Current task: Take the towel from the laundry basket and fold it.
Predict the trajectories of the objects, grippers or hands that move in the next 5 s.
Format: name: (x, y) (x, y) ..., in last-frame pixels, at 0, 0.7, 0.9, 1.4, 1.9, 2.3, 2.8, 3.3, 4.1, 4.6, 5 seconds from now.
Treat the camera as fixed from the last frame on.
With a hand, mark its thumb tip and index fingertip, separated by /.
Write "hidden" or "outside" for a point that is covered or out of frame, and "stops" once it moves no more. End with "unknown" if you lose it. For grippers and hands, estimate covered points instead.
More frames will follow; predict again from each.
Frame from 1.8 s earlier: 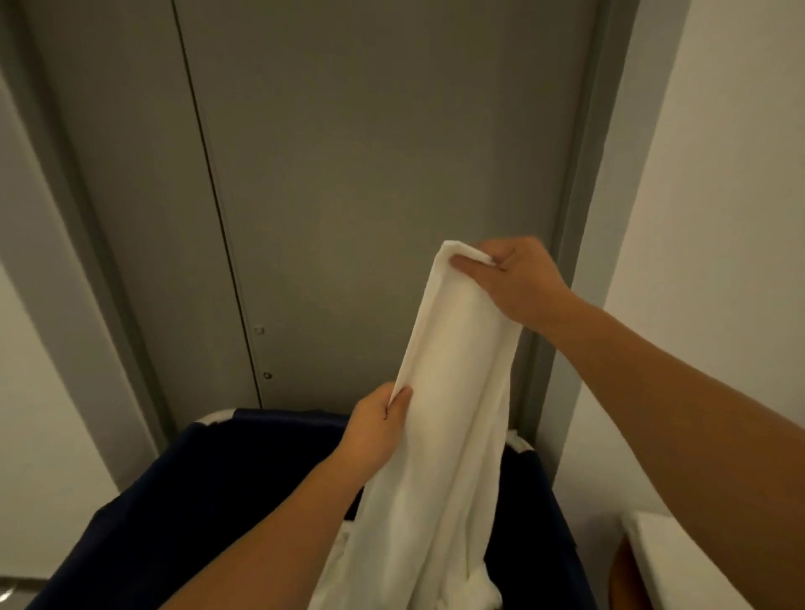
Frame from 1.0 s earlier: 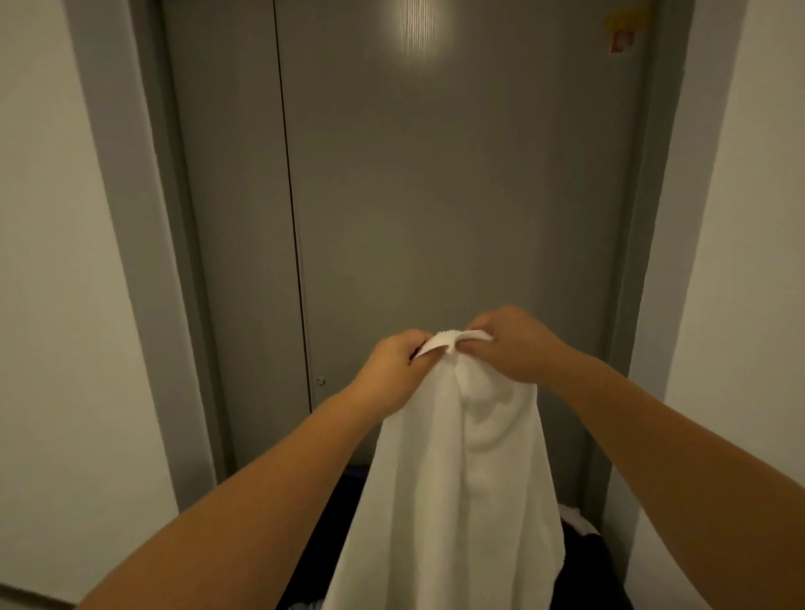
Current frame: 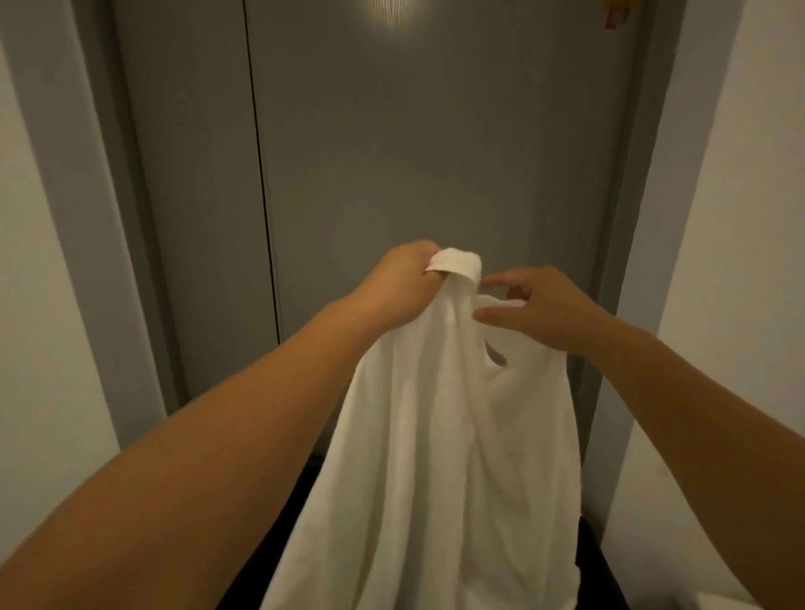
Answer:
white towel: (447, 453) (500, 457) (513, 462) (488, 477) (471, 501) (433, 525) (436, 499) (447, 527) (402, 524) (439, 543) (446, 581)
left hand: (443, 258)/(438, 270) (358, 394)/(373, 402) (447, 385)/(440, 376) (414, 428)/(407, 428) (397, 367)/(389, 390) (429, 361)/(424, 374) (384, 425)/(373, 443) (347, 437)/(326, 460) (358, 446)/(352, 445) (326, 418)/(319, 426) (346, 407)/(338, 408)
right hand: (471, 306)/(469, 280) (533, 249)/(543, 274) (508, 253)/(520, 277) (541, 268)/(545, 291) (533, 318)/(543, 336) (436, 380)/(442, 387) (464, 310)/(478, 333) (518, 317)/(522, 334) (436, 374)/(434, 386) (460, 418)/(478, 416) (514, 343)/(524, 356)

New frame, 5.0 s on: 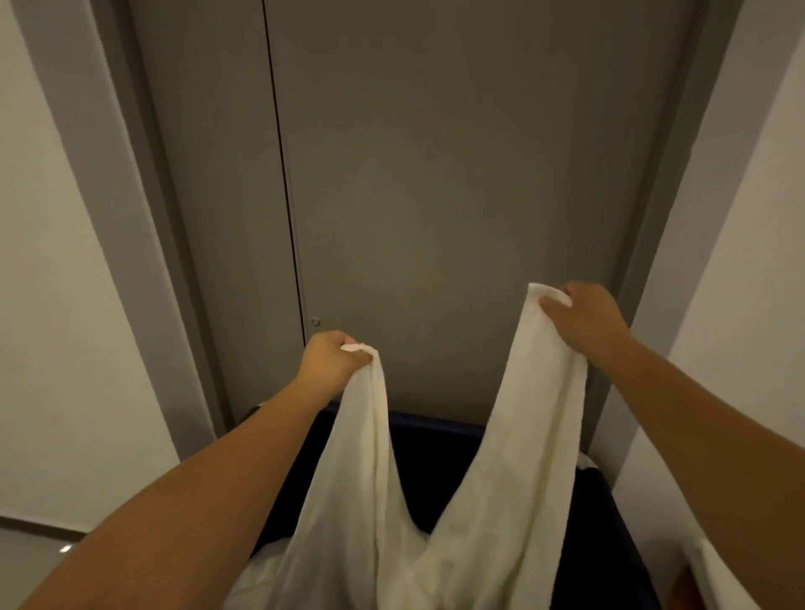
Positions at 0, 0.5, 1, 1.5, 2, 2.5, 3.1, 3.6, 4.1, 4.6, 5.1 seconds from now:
white towel: (465, 516) (451, 520) (420, 496) (410, 502) (417, 502) (430, 452) (463, 400) (432, 404) (491, 401) (514, 404) (492, 415)
left hand: (368, 353)/(360, 354) (357, 337)/(352, 340) (411, 339)/(420, 358) (417, 350)/(427, 367) (416, 348)/(430, 365) (431, 311)/(424, 295) (432, 289)/(437, 303) (437, 299)/(431, 313) (443, 389)/(441, 404) (460, 407)/(458, 411) (421, 400)/(423, 398)
right hand: (543, 292)/(552, 307) (546, 304)/(543, 324) (440, 331)/(454, 372) (419, 370)/(401, 355) (413, 363)/(418, 348) (437, 279)/(455, 281) (505, 217)/(524, 226) (515, 210)/(520, 231) (528, 166)/(525, 182) (552, 161)/(552, 175) (561, 182)/(560, 194)

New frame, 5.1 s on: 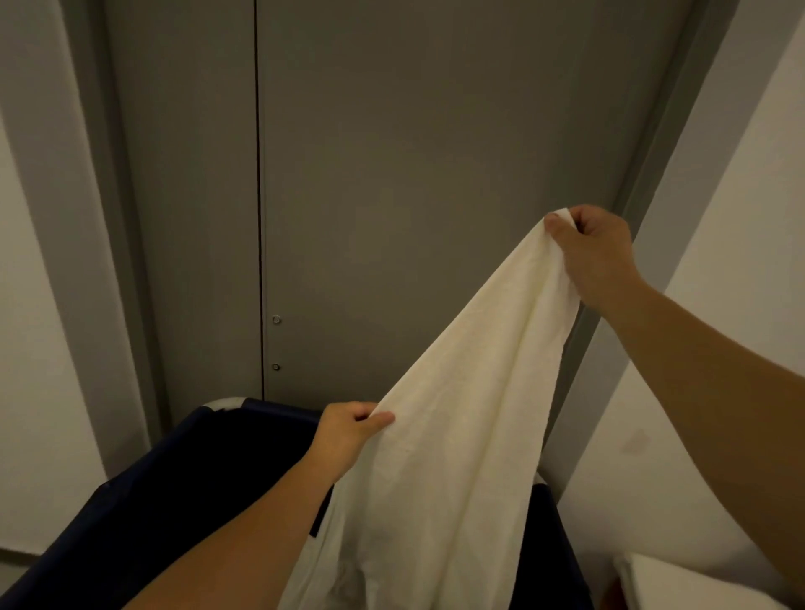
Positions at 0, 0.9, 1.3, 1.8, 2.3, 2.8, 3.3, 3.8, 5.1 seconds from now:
white towel: (465, 434) (466, 437) (434, 483) (412, 487) (453, 449) (459, 453) (451, 463) (440, 439) (365, 545)
left hand: (391, 414)/(394, 411) (391, 395)/(386, 398) (441, 353)/(435, 355) (423, 365)/(413, 356) (388, 399)/(385, 380) (408, 422)/(414, 426) (370, 473)/(370, 475) (320, 456)/(318, 446) (372, 423)/(374, 433)
right hand: (553, 209)/(549, 220) (571, 218)/(567, 226) (458, 336)/(461, 342) (442, 343)/(434, 347) (478, 293)/(476, 294) (486, 292)/(483, 291) (484, 293)/(485, 293) (494, 291)/(496, 291) (389, 438)/(379, 415)

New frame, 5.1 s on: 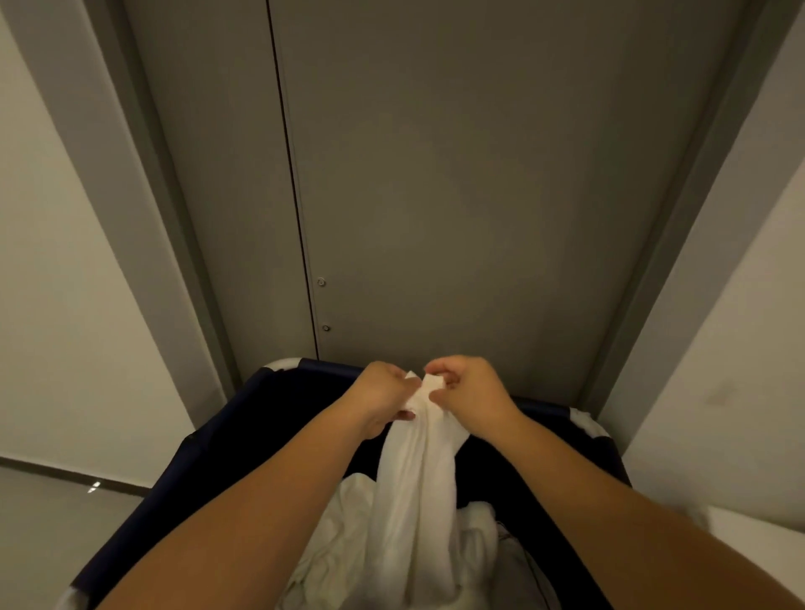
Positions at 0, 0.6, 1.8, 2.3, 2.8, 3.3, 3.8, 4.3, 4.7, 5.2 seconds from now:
white towel: (418, 497) (435, 508) (490, 461) (478, 430) (417, 400) (436, 368) (545, 285) outside outside hidden
left hand: (418, 380)/(421, 390) (465, 385)/(444, 382) (426, 461)/(427, 435) (382, 380)/(377, 388) (320, 259)/(304, 254) (306, 184)/(283, 154) (384, 45)/(368, 63) outside unknown
right hand: (436, 395)/(425, 372) (448, 407)/(450, 395) (528, 321)/(512, 321) (586, 293)/(576, 290) (574, 282)/(563, 275) (601, 204)/(598, 174) (799, 67)/(781, 60) unknown

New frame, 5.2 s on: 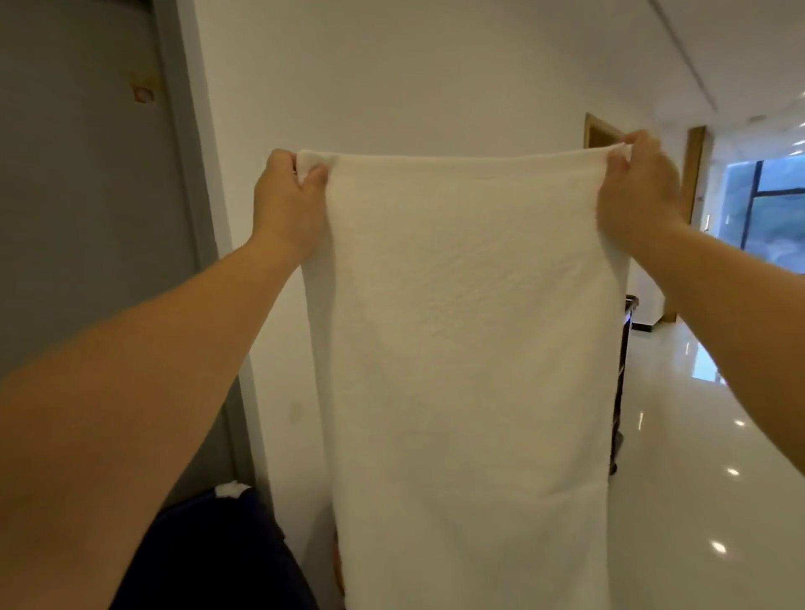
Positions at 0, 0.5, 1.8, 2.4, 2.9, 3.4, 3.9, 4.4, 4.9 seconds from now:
white towel: (465, 384) (603, 437) (455, 372) (455, 382) (414, 406) (411, 444) (418, 479) (415, 501) (413, 508)
left hand: (309, 158)/(302, 164) (457, 278)/(442, 286) (378, 292)/(370, 294) (372, 306)/(360, 306) (341, 351)/(337, 352) (343, 417)/(346, 416) (376, 521)/(386, 510) (379, 553)/(384, 551) (405, 518)/(390, 513)
right hand: (617, 145)/(611, 146) (677, 246)/(665, 242) (484, 281)/(480, 279) (471, 297)/(468, 295) (436, 337)/(431, 337) (432, 390)/(426, 392) (473, 474)/(466, 476) (473, 504)/(468, 510) (420, 513)/(413, 500)

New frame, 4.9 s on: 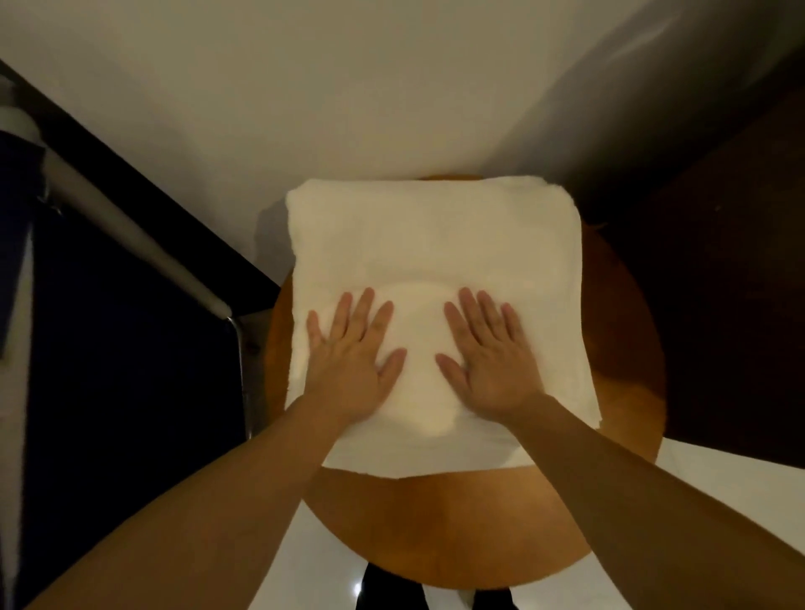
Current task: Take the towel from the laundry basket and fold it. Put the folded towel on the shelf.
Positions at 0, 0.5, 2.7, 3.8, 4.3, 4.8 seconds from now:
white towel: (435, 325) (430, 329) hidden (589, 422) hidden hidden
left hand: (400, 346)/(387, 299) (394, 248)/(377, 201) unknown
right hand: (440, 351)/(451, 300) (442, 244)/(465, 197) unknown

